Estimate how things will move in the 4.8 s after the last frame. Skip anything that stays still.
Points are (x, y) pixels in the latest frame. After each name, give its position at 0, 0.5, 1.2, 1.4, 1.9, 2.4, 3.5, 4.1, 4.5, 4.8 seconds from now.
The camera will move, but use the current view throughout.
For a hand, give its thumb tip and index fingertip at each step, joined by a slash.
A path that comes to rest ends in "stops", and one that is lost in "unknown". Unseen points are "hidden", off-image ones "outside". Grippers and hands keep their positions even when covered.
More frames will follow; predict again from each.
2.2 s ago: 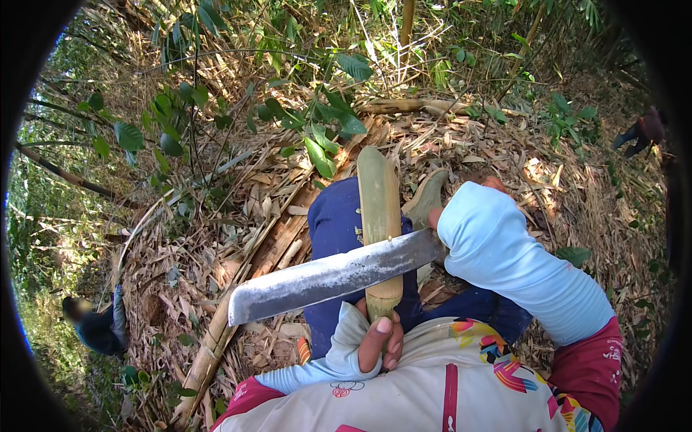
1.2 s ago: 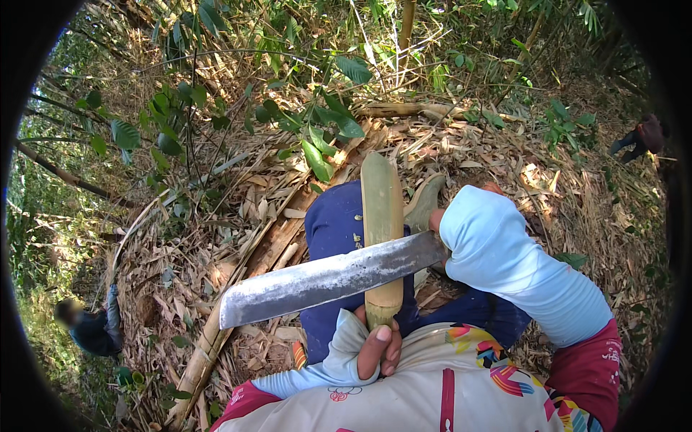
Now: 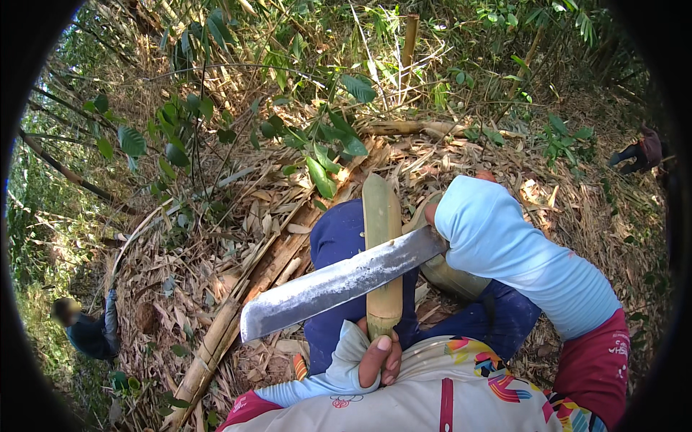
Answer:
steel machete with orange handle: (363, 272) (362, 212) (372, 289) (371, 276) (377, 155) (361, 341) (361, 227) (368, 306) (368, 266) (388, 109)
carved green-yellow bamboo piece: (383, 244) (384, 263) (390, 255) (390, 248) (389, 264) (381, 268) (386, 268) (382, 261) (382, 287) (384, 270)
left hand: (387, 337)/(392, 331) (388, 339)/(392, 334) (389, 340)/(395, 336) (389, 342)/(396, 332) (384, 342)/(395, 333) (370, 346)/(380, 373) (380, 346)/(394, 329) (381, 342)/(389, 340) (381, 343)/(389, 332) (382, 346)/(391, 339)
right hand: (452, 238)/(443, 225) (458, 202)/(451, 191) (462, 266)/(459, 248) (462, 258)/(457, 241) (474, 204)/(474, 175) (439, 307)/(443, 299) (459, 237)/(457, 211) (453, 273)/(453, 261) (461, 241)/(458, 222) (465, 167)/(465, 149)

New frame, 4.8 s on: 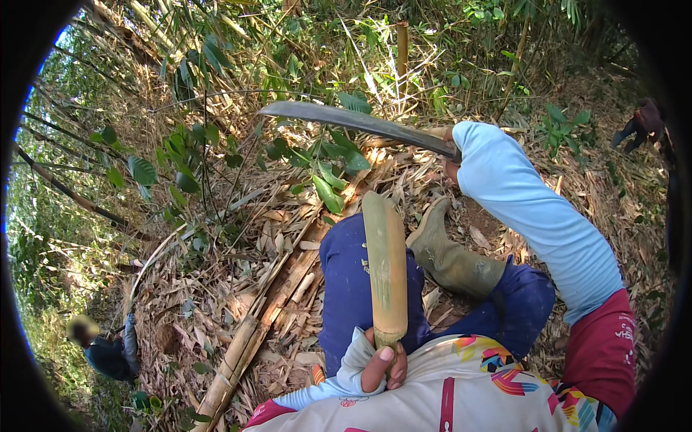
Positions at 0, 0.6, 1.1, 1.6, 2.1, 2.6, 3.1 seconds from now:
steel machete with orange handle: (378, 126) (373, 309) (373, 303) (429, 166) (473, 246) (468, 216) (483, 206)
carved green-yellow bamboo piece: (387, 278) (381, 272) (381, 270) (388, 278) (398, 282) (393, 297) (438, 266)
left hand: (390, 348)/(399, 341) (377, 344)/(396, 349) (379, 346)/(398, 352) (385, 344)/(398, 347) (406, 341)/(412, 319) (405, 349)/(398, 321) (450, 333)/(444, 296)
right hand: (456, 172)/(455, 155) (454, 296)/(456, 276) (456, 277)/(452, 262) (453, 217)/(461, 205) (467, 292)/(475, 282) (442, 292)/(447, 281) (448, 274)/(450, 254)

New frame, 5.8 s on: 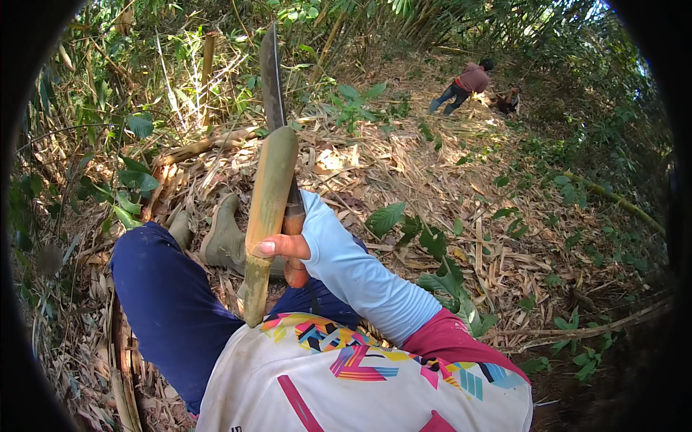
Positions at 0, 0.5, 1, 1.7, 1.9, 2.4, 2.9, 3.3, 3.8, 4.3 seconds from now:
steel machete with orange handle: (278, 121) (270, 122) (153, 151) (128, 210) (143, 217) (137, 219) (141, 236) (152, 275) (168, 338) (151, 339)
carved green-yellow bamboo piece: (267, 216) (259, 220) (171, 239) (148, 284) (156, 292) (140, 290) (152, 306) (154, 305) (148, 294) (138, 296)
right hand: (264, 246)/(261, 214) (257, 251)/(253, 209) (191, 288)/(189, 223) (152, 306)/(148, 265) (167, 315)/(172, 276) (145, 296)/(155, 267) (163, 317)/(168, 282) (209, 301)/(203, 274) (222, 308)/(203, 290) (210, 317)/(194, 302)

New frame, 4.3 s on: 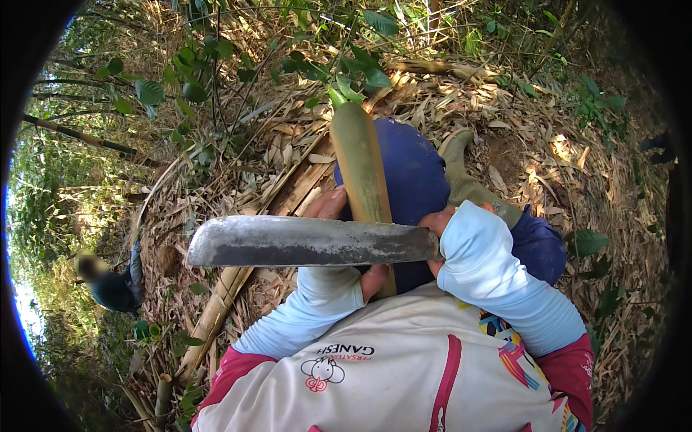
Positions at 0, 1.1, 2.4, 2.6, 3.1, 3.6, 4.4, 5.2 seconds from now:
steel machete with orange handle: (346, 243) (384, 253) (389, 243) (387, 238) (387, 233) (387, 225) (385, 211) (384, 180)
carved green-yellow bamboo piece: (369, 197) (400, 186) stops
left hand: (382, 257)/(340, 189) (358, 296)/(321, 221) (307, 250)/(320, 228) (307, 248)/(321, 227) (307, 240)/(320, 219) (308, 230)/(316, 209) (306, 216)/(322, 196) (303, 180)/(327, 166)
right hand: (434, 255)/(428, 231) (467, 240)/(465, 223) (483, 240)/(476, 220) (490, 234)/(479, 215) (488, 232)/(481, 212) (501, 230)/(482, 197) (509, 217)/(486, 187) (513, 192)/(490, 162)

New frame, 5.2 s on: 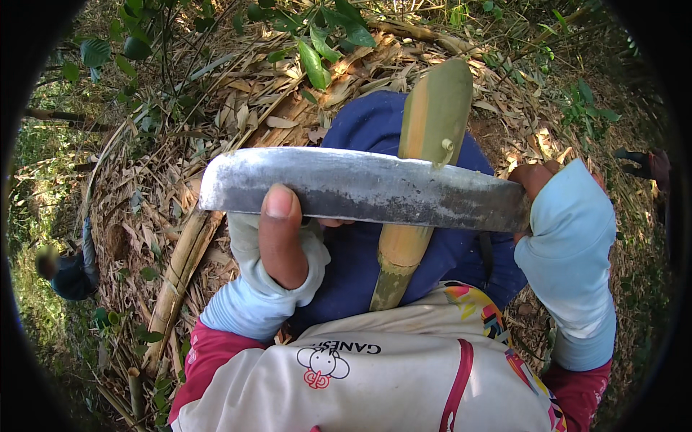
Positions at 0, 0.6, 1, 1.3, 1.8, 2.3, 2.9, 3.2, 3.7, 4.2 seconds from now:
steel machete with orange handle: (395, 192) (402, 60) (375, 153) (378, 253) (374, 280) (378, 271) (386, 260) (387, 252) (391, 238) (395, 226)
left hand: (274, 195)/(306, 158) (238, 64)/(297, 72) (150, 193)/(198, 111) (251, 280)/(296, 231) (309, 294)/(322, 269) (301, 274)/(314, 248) (303, 254)/(323, 228) (301, 245)/(322, 216) (300, 231)/(330, 205) (300, 212)/(326, 186)
right hand: (538, 222)/(524, 185) (557, 146)/(549, 98) (555, 203)/(551, 155) (507, 259)/(502, 217) (482, 288)/(477, 254) (478, 277)/(480, 253) (491, 265)/(492, 249) (498, 262)/(499, 241) (521, 271)/(513, 229) (531, 263)/(520, 217)

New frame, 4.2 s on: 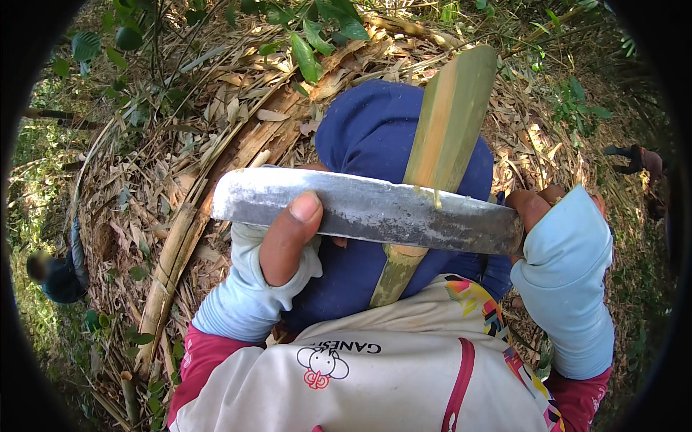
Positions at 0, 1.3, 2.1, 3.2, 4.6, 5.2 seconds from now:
steel machete with orange handle: (398, 214) (408, 134) (424, 60) (379, 265) (372, 281) (375, 245)
left hand: (300, 199)/(324, 174) (299, 97)/(363, 117) (280, 28)/(348, 31) (298, 275)/(320, 253) (300, 297)/(316, 277) (291, 263)/(313, 233)
right hand: (532, 251)/(521, 205) (547, 209)/(534, 143) (574, 156)/(565, 106) (484, 260)/(487, 245) (475, 264)/(475, 249) (487, 242)/(495, 234)

